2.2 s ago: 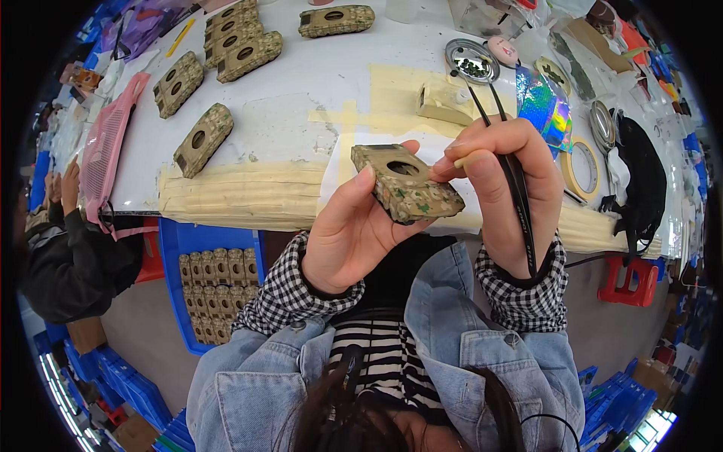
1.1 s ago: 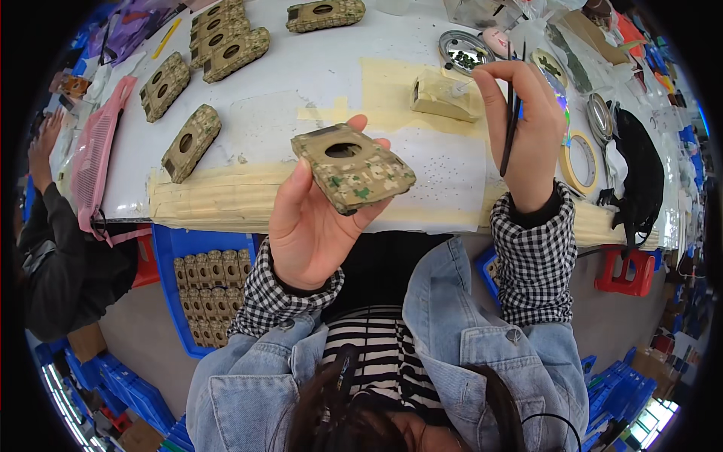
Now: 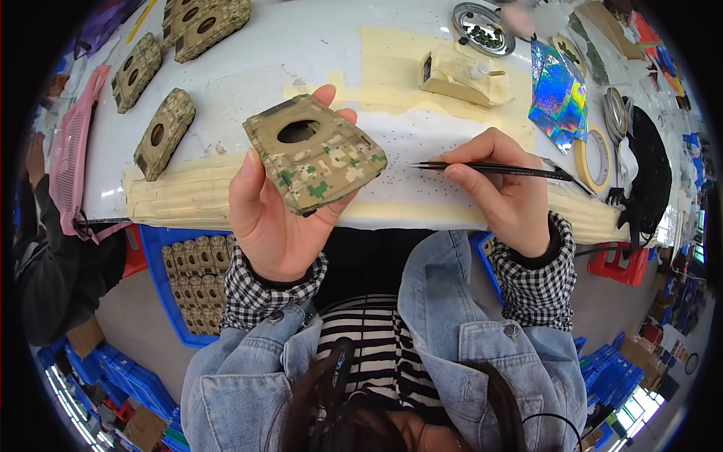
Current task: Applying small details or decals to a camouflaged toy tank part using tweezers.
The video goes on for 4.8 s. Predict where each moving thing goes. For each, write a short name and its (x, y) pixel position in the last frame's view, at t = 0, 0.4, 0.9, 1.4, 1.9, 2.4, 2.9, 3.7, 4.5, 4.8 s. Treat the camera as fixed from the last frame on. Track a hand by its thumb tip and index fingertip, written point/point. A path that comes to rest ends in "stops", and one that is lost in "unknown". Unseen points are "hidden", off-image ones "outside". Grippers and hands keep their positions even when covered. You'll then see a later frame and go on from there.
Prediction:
camouflage toy tank hull: (313, 151) (315, 153) (316, 154) (316, 154) (317, 153) (317, 153) (317, 154) (317, 154) (364, 174) (365, 171)
black tweezers: (493, 168) (490, 166) (489, 165) (491, 163) (491, 159) (490, 159) (492, 158) (494, 154) (557, 190) (546, 197)

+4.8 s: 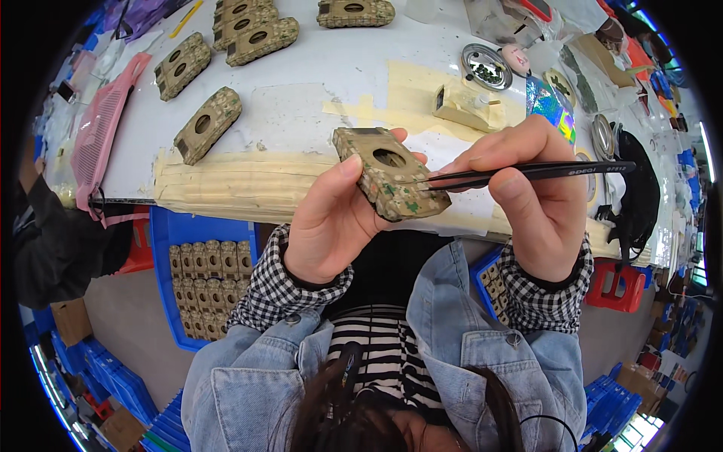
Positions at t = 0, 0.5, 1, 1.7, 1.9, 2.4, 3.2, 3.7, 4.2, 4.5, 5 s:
camouflage toy tank hull: (392, 172) (391, 170) (387, 168) (381, 236) (383, 234) (383, 234) (386, 231) (389, 234) stops
black tweezers: (526, 173) (519, 173) (520, 163) (534, 152) (533, 152) (536, 154) (535, 156) (539, 161) (538, 157) stops
left hand: (345, 153)/(399, 133) (350, 148)/(392, 129) (340, 147)/(388, 128) (325, 233)/(410, 134) (328, 230)/(410, 133) (328, 230)/(410, 132) (307, 231)/(415, 141) (334, 235)/(412, 134) (338, 235)/(413, 136) stops
right hand: (499, 180)/(484, 163) (480, 178)/(472, 167) (509, 167)/(483, 150) (516, 144)/(499, 132) (513, 146)/(498, 134) (517, 145)/(505, 134) (525, 149)/(501, 141) (527, 156)/(506, 146) (526, 147)/(503, 143) stops

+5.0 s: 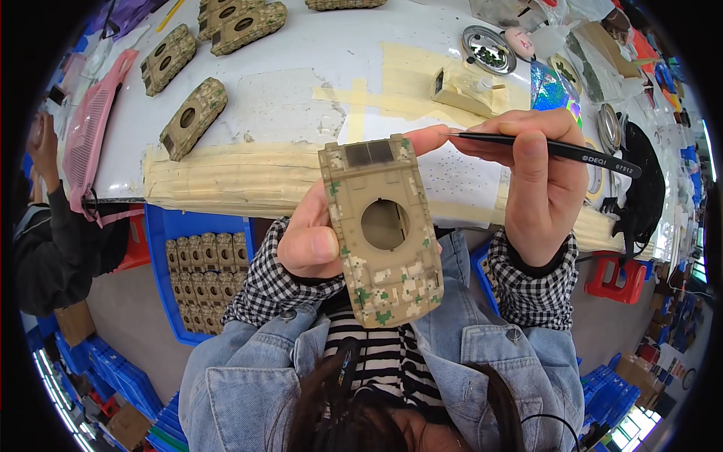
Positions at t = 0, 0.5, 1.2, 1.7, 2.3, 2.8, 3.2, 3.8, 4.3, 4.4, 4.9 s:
camouflage toy tank hull: (384, 233) (382, 221) (388, 160) (387, 156) (386, 157) (387, 156) (387, 157) (391, 156) (387, 147) (389, 149) (407, 156)
black tweezers: (547, 147) (546, 144) (537, 202) (532, 192) (530, 192) (548, 179) (561, 169) (573, 159) (531, 120) (533, 121) (543, 168)
yellow-handled glue applicator needle: (497, 87) (497, 87) (497, 87) (497, 87) (497, 87) (497, 87) (497, 87) (497, 87) (493, 86) (494, 86) (483, 141)
left hand: (324, 238)/(414, 122) (319, 211)/(412, 122) (336, 139)/(392, 112) (337, 137)/(389, 111) (336, 136)/(389, 111) (337, 138)/(389, 112) (340, 138)/(389, 112) (334, 138)/(387, 113) (322, 131)/(390, 114) (325, 132)/(395, 115) (340, 134)/(412, 125)
right hand: (536, 133)/(505, 128) (544, 133)/(513, 127) (504, 201)/(488, 174) (475, 190)/(474, 169) (475, 188)/(473, 167) unknown

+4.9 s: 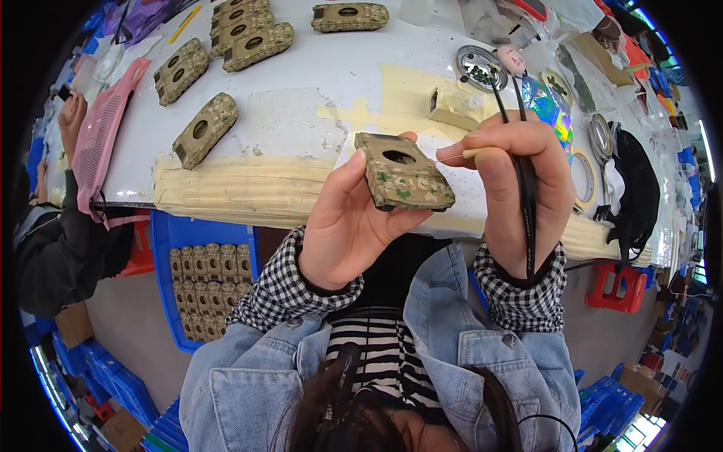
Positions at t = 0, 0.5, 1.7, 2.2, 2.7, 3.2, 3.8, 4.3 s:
camouflage toy tank hull: (403, 171) (402, 172) (403, 175) (378, 173) (375, 179) (380, 182) (381, 185) (397, 194)
black tweezers: (524, 175) (513, 176) (532, 163) (517, 134) (531, 218) (525, 206) (524, 207) (541, 222)
yellow-handled glue applicator needle: (469, 154) (457, 157) (482, 136) (489, 98) (486, 104) stops
left hand: (343, 150)/(408, 142) (340, 149)/(407, 143) (344, 154)/(410, 145) (321, 155)/(395, 137) (324, 155)/(398, 138) (328, 154)/(405, 142) (332, 158)/(404, 145) (345, 160)/(409, 148)
right hand: (482, 151)/(480, 143) (461, 154)/(465, 146) (499, 127)/(486, 126) (495, 104)/(504, 91) (506, 217)/(502, 199) (503, 206)/(501, 206) (503, 207)/(501, 207) (524, 219)/(538, 207)

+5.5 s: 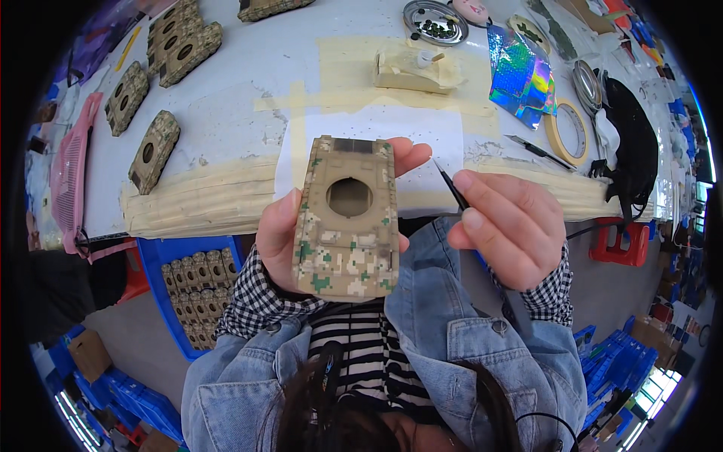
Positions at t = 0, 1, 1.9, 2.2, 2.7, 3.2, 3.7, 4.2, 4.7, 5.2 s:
camouflage toy tank hull: (348, 215) (339, 201) (357, 168) stops
black tweezers: (474, 220) (494, 123) (497, 155) (487, 150) (484, 149) (483, 148) (483, 149) (485, 146) (483, 147) (484, 156)
left hand: (284, 172)/(390, 134) (277, 163)/(366, 125) (293, 155)/(366, 130) (295, 153)/(368, 130) unknown
right hand: (456, 223)/(482, 210) (493, 105)/(471, 123) (461, 145)/(451, 145) (440, 147)/(436, 147) (435, 146)/(429, 146) (430, 147)/(424, 142) (432, 150)/(427, 144) (441, 145)/(431, 142) (432, 147)/(426, 142) (424, 162)/(421, 145)

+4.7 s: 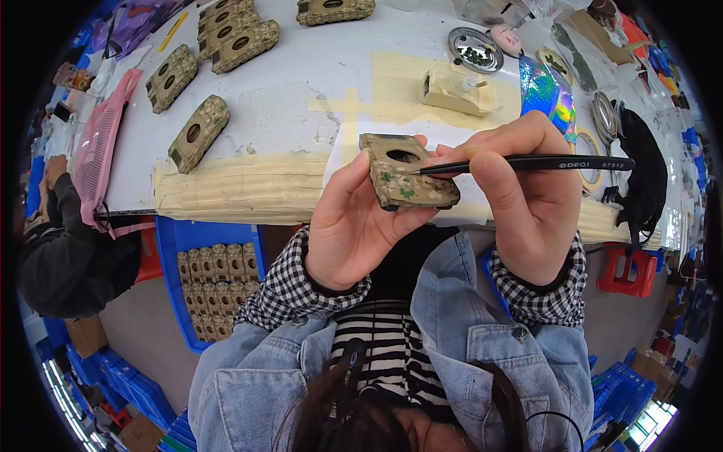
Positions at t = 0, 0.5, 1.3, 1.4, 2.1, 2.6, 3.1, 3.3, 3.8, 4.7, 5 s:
black tweezers: (523, 163) (523, 169) (524, 175) (523, 174) (523, 178) (522, 172) (538, 121) (519, 114) (549, 161) (517, 163) (556, 137)
yellow-handled glue applicator needle: (480, 85) (480, 85) (480, 85) (480, 85) (480, 85) (480, 85) (480, 85) (479, 83) (492, 141) (462, 149) (511, 103)
right hand: (485, 159)/(478, 155) (478, 170)/(474, 157) (475, 172)/(475, 159) (481, 172)/(478, 160) (473, 176)/(475, 159) (481, 174)/(480, 154) (509, 87)/(511, 76) (489, 88)/(496, 79) (514, 135)/(507, 119) (473, 142)/(466, 137) (523, 99)/(511, 95)

